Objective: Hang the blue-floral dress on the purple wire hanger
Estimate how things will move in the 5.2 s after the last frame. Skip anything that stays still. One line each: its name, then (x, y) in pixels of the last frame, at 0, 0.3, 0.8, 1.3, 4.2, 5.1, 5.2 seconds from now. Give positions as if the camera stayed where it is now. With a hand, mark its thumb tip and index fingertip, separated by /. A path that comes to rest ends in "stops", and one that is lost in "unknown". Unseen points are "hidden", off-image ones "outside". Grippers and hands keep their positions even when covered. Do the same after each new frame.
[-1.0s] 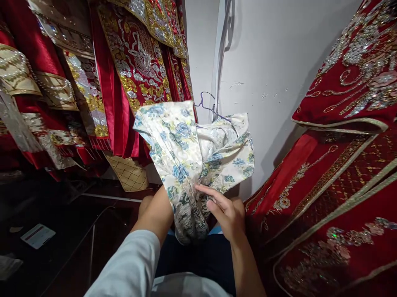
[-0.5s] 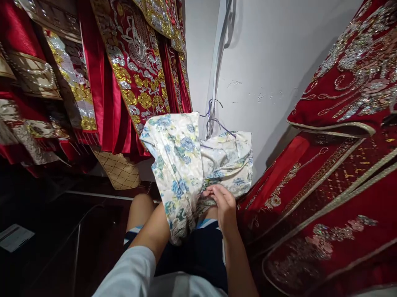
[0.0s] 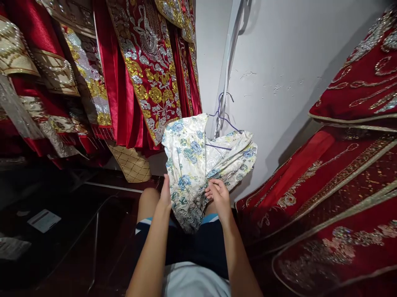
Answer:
blue-floral dress: (200, 172) (203, 170) (203, 169) (207, 166) (203, 203) (208, 184) (201, 181)
left hand: (183, 175)/(186, 174) (199, 191)/(197, 180) (203, 192)/(202, 181) (203, 187)/(202, 181) (201, 172)/(202, 171) (188, 183)/(176, 187) (177, 170)/(172, 175)

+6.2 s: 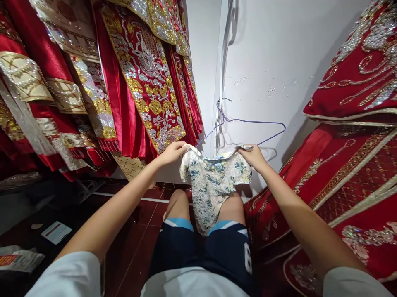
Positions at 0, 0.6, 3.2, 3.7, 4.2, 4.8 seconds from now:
blue-floral dress: (212, 181) (205, 181) (210, 170) (215, 179) (207, 172) (209, 164)
purple wire hanger: (236, 134) (236, 134) (225, 121) (213, 133) stops
left hand: (191, 147)/(191, 152) (205, 136)/(200, 140) unknown
right hand: (236, 150)/(239, 153) (229, 153)/(231, 154) (269, 142)/(265, 146) (261, 172)/(260, 171) (212, 184)/(212, 192) (221, 142)/(220, 146)

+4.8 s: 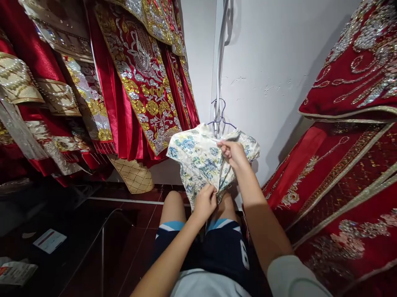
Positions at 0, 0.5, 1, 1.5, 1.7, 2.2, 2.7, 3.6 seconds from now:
blue-floral dress: (208, 165) (217, 175) (209, 167) (215, 189) (209, 212) (212, 207) (198, 193) (206, 184)
left hand: (212, 195)/(216, 197) (217, 140)/(219, 137) (170, 140)/(171, 140) (195, 174)/(196, 176) (216, 178)/(218, 182) (197, 200)/(194, 205) (175, 172)/(175, 172) (190, 132)/(195, 133)
right hand: (219, 142)/(218, 146) (221, 136)/(220, 143) (219, 170)/(217, 176) (238, 183)/(235, 183) unknown

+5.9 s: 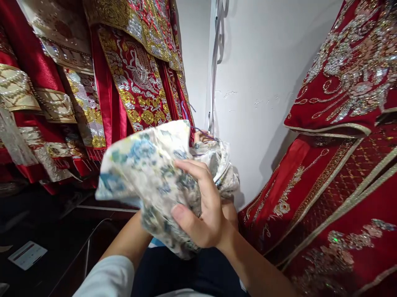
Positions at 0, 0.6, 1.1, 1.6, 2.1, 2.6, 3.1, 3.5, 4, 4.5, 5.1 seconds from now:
blue-floral dress: (171, 181) (197, 184) (198, 185) (199, 181) (208, 172) (205, 177) (201, 186) (200, 178) (211, 194) (202, 225) (193, 198)
right hand: (172, 209)/(172, 163) (213, 193)/(212, 193) (210, 193)/(209, 207) (212, 194)/(211, 206) (203, 173)/(203, 181) (209, 138)/(207, 142) (208, 145)/(208, 153) (205, 172)/(207, 179) (226, 189)/(224, 195) (201, 209)/(200, 202) (212, 156)/(211, 158)

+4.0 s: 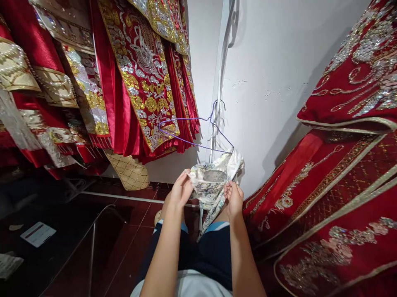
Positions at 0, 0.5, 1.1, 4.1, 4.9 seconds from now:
blue-floral dress: (214, 186) (205, 214) (195, 188) (208, 173) (202, 171)
purple wire hanger: (200, 134) (200, 134) (200, 134) (224, 127) (212, 136)
left hand: (189, 171)/(190, 174) (210, 180)/(214, 183) (174, 175)/(165, 178) (179, 155)/(186, 155) (199, 187)/(195, 180)
right hand: (229, 181)/(227, 187) (205, 199)/(203, 192) (216, 148)/(215, 150) (271, 146)/(262, 149) (208, 183)/(205, 190)

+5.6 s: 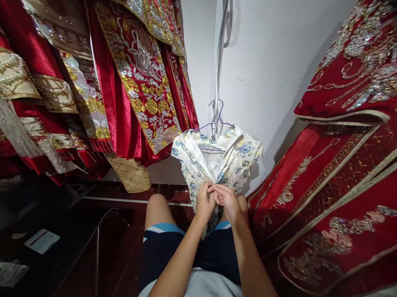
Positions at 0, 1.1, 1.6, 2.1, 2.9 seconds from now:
blue-floral dress: (214, 169) (208, 170) (211, 175) (219, 207) (203, 189)
left hand: (212, 189)/(214, 189) (207, 118)/(209, 124) unknown
right hand: (212, 183)/(211, 192) (217, 146)/(216, 156) (211, 188)/(211, 198) unknown

